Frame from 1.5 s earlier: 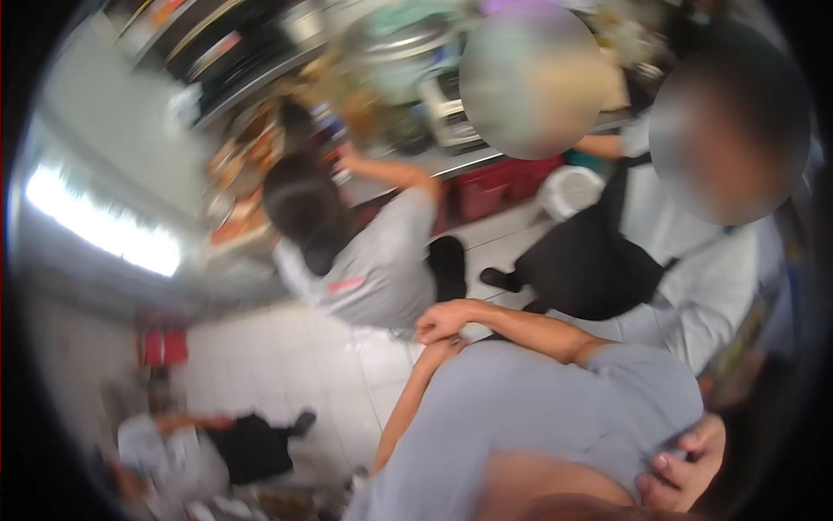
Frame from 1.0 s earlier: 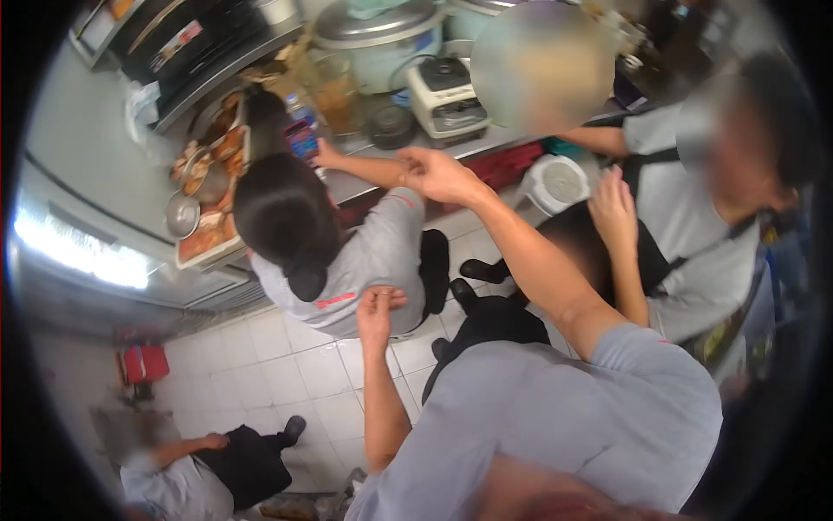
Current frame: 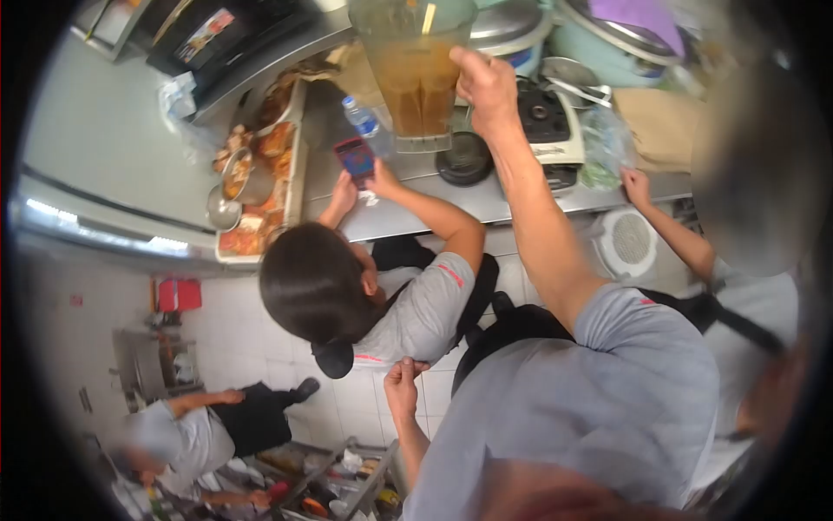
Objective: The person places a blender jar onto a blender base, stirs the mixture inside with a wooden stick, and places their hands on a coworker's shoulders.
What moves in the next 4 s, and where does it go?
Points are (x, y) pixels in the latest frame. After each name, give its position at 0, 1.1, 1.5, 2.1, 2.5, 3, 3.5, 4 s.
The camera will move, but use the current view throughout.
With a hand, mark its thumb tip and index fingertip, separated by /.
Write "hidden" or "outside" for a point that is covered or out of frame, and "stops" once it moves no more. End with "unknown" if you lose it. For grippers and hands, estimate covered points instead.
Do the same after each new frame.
clear blender jar with orange sauce: (414, 68) (586, 16) (580, 22) (547, 19) (531, 40) (553, 7) stops
wooden stirring stick: (429, 20) (600, 21) (586, 36) (567, 56) (555, 68) hidden hidden hidden
left hand: (406, 358)/(421, 367) (563, 92)/(541, 71) (535, 56)/(535, 66) (486, 36)/(499, 55) (494, 70)/(494, 74) (519, 50)/(519, 78) unknown
right hand: (458, 56)/(470, 78) (558, 55)/(552, 74) (578, 108)/(567, 77) (631, 92)/(620, 88) (629, 57)/(617, 52) (588, 28)/(595, 27) (587, 26)/(588, 24) (573, 2)/outside

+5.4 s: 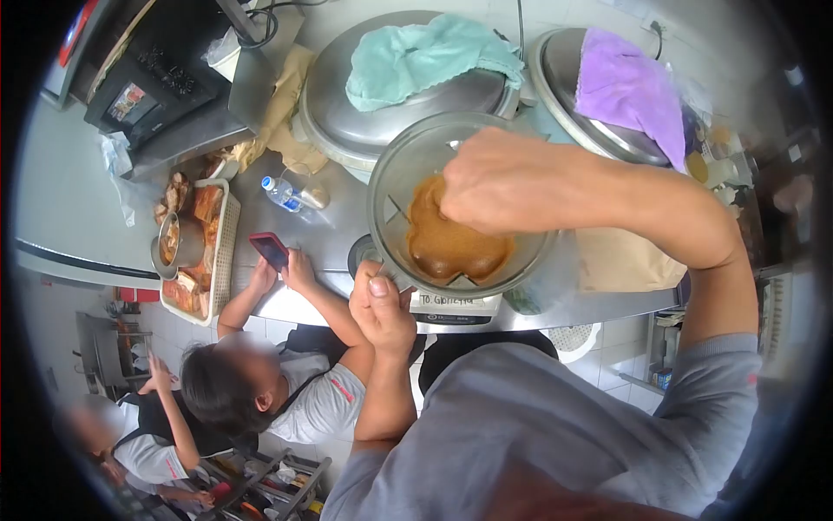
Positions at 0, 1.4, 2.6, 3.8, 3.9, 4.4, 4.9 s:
clear blender jar with orange sauce: (453, 211) (450, 221) (451, 215) (452, 217) (449, 219) (421, 289) (440, 286)
right hand: (501, 203)/(514, 191) (500, 201)/(506, 181) (505, 219)/(512, 211) (481, 202)/(484, 188) (473, 207)/(477, 194) (439, 205)/(444, 192) (437, 204)/(452, 187)

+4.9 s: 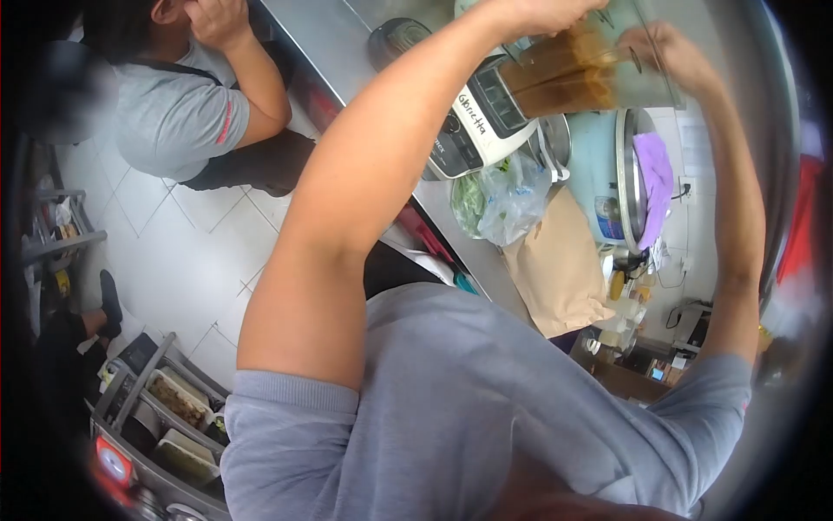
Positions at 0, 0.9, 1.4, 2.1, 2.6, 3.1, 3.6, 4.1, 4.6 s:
wooden stirring stick: (612, 56) (628, 55) (626, 58) (615, 65) (640, 56) (606, 60) (644, 50) (611, 62) (633, 46)
left hand: outside/(589, 24) (611, 2)/(585, 19) (609, 2)/(583, 18) (609, 0)/(581, 14) outside/(579, 16) outside/(581, 17) (608, 0)/(580, 19) (608, 1)/(582, 22) (523, 3)/(526, 12)
right hand: (630, 43)/(629, 53) (660, 37)/(665, 41) (660, 47)/(662, 50) (650, 49)/(653, 53) (673, 40)/(672, 45) (641, 43)/(642, 51) (671, 38)/(671, 49) (637, 45)/(642, 54) (671, 42)/(670, 49)

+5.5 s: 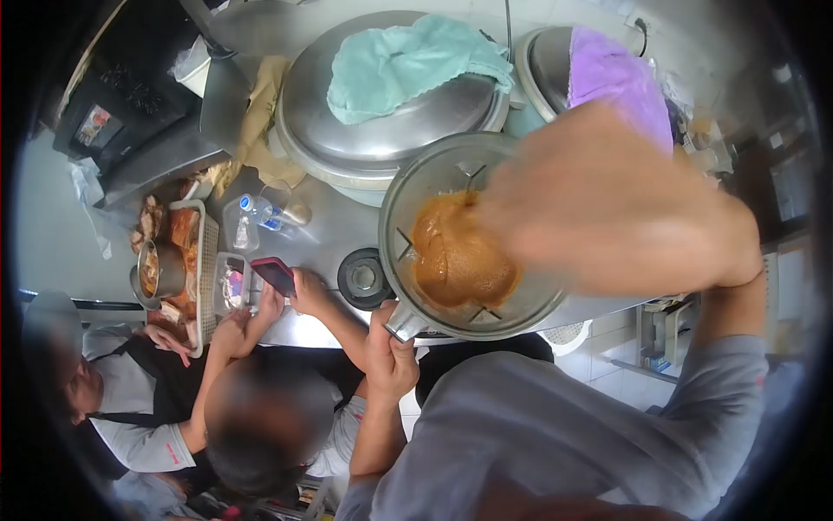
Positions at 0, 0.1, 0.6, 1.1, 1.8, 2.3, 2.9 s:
wooden stirring stick: hidden hidden hidden (488, 256) (471, 237) (581, 317) (515, 292)
left hand: (404, 332)/(405, 310) (404, 330)/(406, 312) (404, 330)/(408, 311) (413, 329)/(406, 308) (401, 334)/(393, 310) (394, 330)/(388, 300) (399, 327)/(390, 317)
right hand: (540, 250)/(536, 224) (541, 249)/(541, 226) (531, 229)/(540, 210) (528, 234)/(523, 228) (529, 224)/(526, 208) (669, 286)/(679, 260) (564, 262)/(577, 234)

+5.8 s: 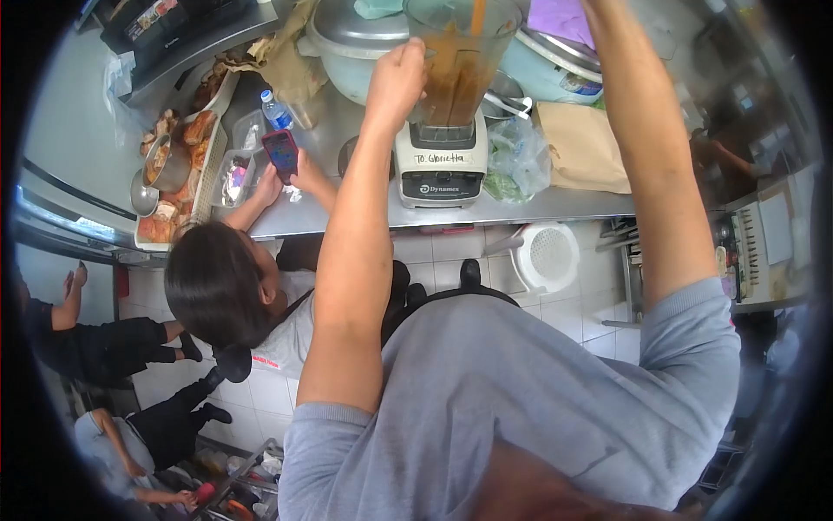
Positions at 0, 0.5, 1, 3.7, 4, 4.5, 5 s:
wooden stirring stick: hidden (472, 25) (471, 36) (478, 17) (469, 29) (475, 30) (454, 26)

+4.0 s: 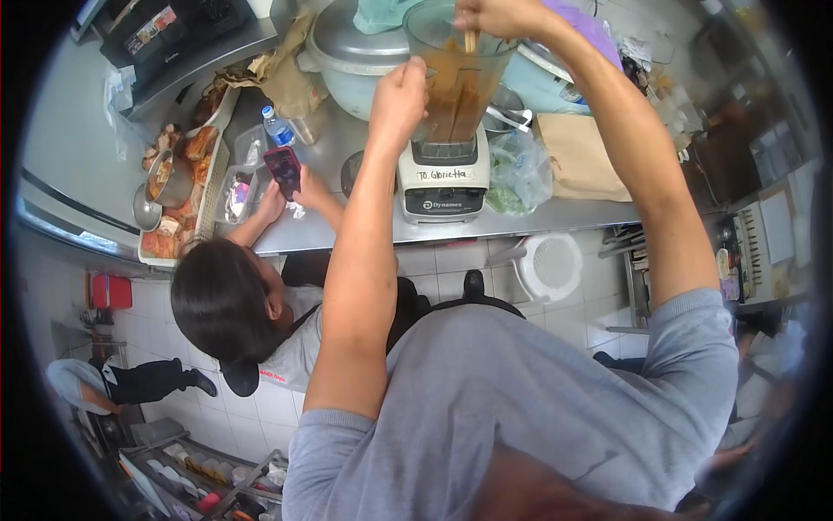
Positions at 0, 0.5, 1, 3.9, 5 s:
wooden stirring stick: (469, 46) (475, 47) (454, 43) (480, 32) (459, 36)
left hand: (418, 59)/(429, 87) (418, 60)/(430, 86) (418, 60)/(429, 87) (438, 223)/(441, 228) (410, 99)/(418, 103)
right hand: outside (463, 16)/(468, 15) outside (470, 3)/(474, 5) (441, 23)/(442, 22)

